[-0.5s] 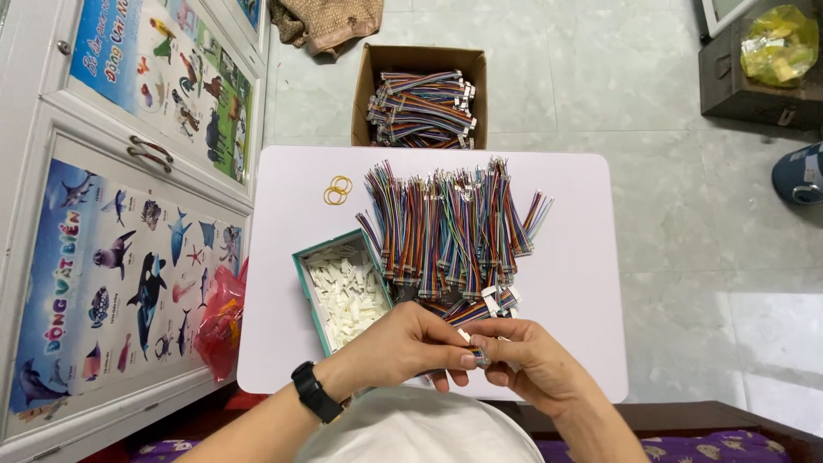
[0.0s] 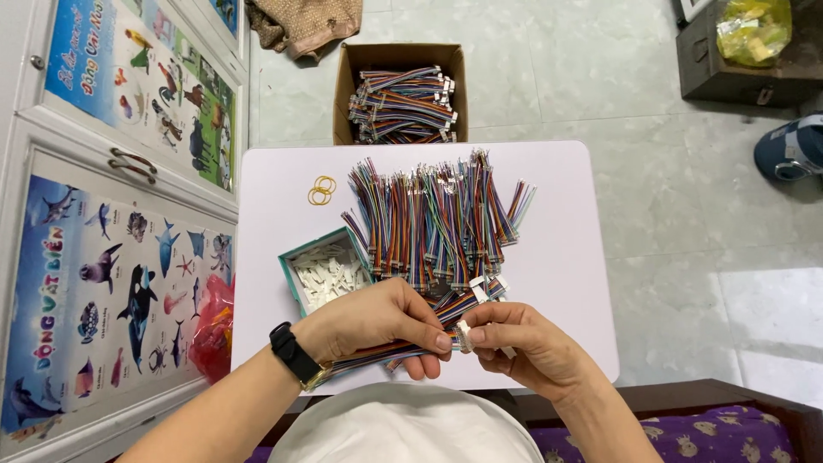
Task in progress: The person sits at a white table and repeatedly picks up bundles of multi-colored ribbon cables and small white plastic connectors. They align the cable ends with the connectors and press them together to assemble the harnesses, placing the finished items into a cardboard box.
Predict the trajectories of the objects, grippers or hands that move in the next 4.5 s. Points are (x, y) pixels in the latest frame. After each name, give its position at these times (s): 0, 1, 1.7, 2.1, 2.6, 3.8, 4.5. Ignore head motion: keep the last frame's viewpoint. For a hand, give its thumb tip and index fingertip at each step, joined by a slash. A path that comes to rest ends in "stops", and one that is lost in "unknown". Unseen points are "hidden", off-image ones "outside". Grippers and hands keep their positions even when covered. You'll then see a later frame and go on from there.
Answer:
multi-colored ribbon cable: (390, 352) (389, 345) (389, 342) (390, 342) (389, 341) (399, 341) (404, 326)
small white plastic connector: (464, 334) (463, 332) (465, 332) (463, 332) (463, 331) (458, 318) (461, 302)
left hand: (443, 347)/(445, 359) (442, 341)/(441, 353) (444, 339)/(442, 352) (441, 341)/(440, 354) (443, 339)/(440, 354) (438, 329)/(437, 351) (443, 314)/(435, 329)
right hand: (476, 337)/(464, 326) (477, 333)/(466, 319) (478, 335)/(465, 322) (474, 334)/(460, 321) (476, 332)/(463, 322) (464, 331)/(459, 320) (466, 314)/(463, 305)

